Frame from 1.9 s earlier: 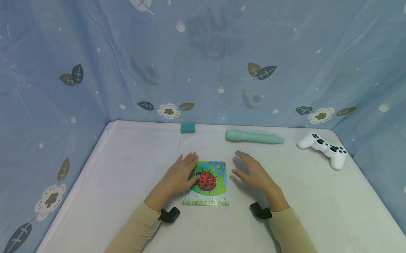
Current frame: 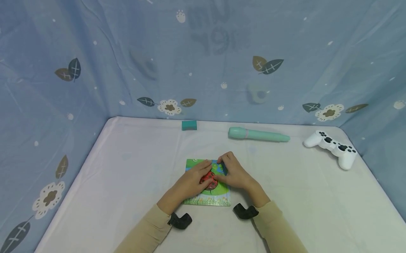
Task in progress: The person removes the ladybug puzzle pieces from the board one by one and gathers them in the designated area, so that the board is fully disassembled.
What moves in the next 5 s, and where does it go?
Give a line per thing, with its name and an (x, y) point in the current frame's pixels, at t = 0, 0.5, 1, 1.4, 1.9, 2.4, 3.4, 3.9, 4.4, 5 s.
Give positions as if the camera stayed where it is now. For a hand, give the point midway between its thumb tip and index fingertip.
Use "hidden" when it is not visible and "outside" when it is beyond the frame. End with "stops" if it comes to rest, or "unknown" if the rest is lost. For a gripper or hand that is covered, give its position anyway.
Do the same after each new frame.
blue and green corner puzzle piece: (219, 167) (219, 167) (220, 168) (236, 163) (273, 164) (288, 166) stops
right hand: (216, 171) (219, 169) (222, 169) (238, 164) (275, 163) (290, 166) (284, 160) (235, 163) (212, 168) (210, 169)

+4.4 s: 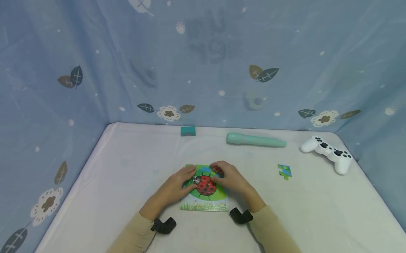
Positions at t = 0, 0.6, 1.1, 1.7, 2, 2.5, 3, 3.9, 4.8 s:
blue, green and red edge puzzle piece: (205, 171) (205, 171) (205, 171) (211, 168) (220, 164) (250, 165) (263, 167) stops
right hand: (211, 173) (208, 173) (208, 174) (214, 168) (224, 164) (255, 165) (269, 167) (269, 166) (232, 170)

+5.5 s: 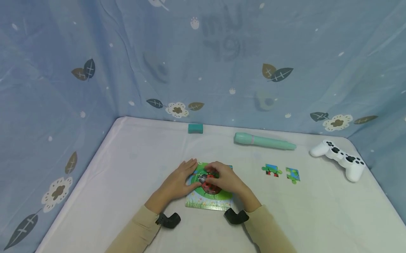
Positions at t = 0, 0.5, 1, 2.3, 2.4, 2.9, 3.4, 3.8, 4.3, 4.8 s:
green corner puzzle piece with ladybug eyes: (201, 169) (201, 169) (200, 170) (204, 165) (208, 163) (243, 164) (251, 165) stops
right hand: (205, 175) (204, 178) (205, 172) (208, 166) (211, 164) (246, 164) (256, 165) (257, 166) (250, 167) (231, 183)

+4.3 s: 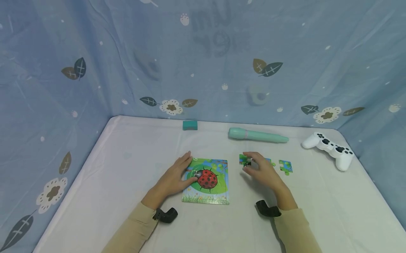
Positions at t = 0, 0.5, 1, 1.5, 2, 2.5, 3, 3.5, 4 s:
red and light green edge puzzle piece: hidden (219, 181) (219, 181) (219, 180) (218, 179) (218, 177) (233, 170) (273, 176) (288, 182)
left hand: (195, 168) (206, 179) (212, 186) stops
right hand: (244, 162) (226, 178) (224, 181) (224, 182) (224, 181) (225, 179) (240, 172) (280, 178) (295, 183)

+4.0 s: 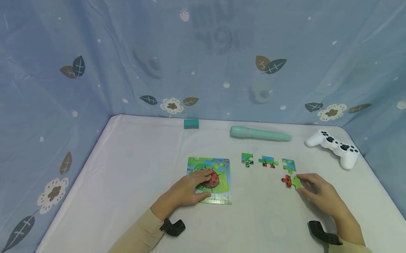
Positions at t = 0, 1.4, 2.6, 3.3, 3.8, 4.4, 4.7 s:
red black-spotted center puzzle piece: (208, 179) (208, 179) (208, 179) (208, 178) (208, 175) (216, 172) (237, 170)
left hand: (212, 187) (212, 186) (202, 185) stops
right hand: (298, 183) (294, 180) (208, 176) (208, 179) (209, 176) (218, 170) (240, 169)

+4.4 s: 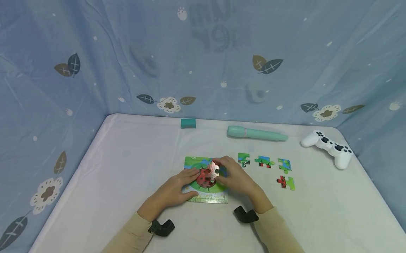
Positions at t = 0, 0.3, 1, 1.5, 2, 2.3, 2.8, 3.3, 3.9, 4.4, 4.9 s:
red black-spotted center puzzle piece: (213, 171) (234, 169) (266, 177) stops
right hand: (215, 170) (236, 168) (270, 176) (271, 177) (270, 176) (259, 177) (217, 180) (196, 179) stops

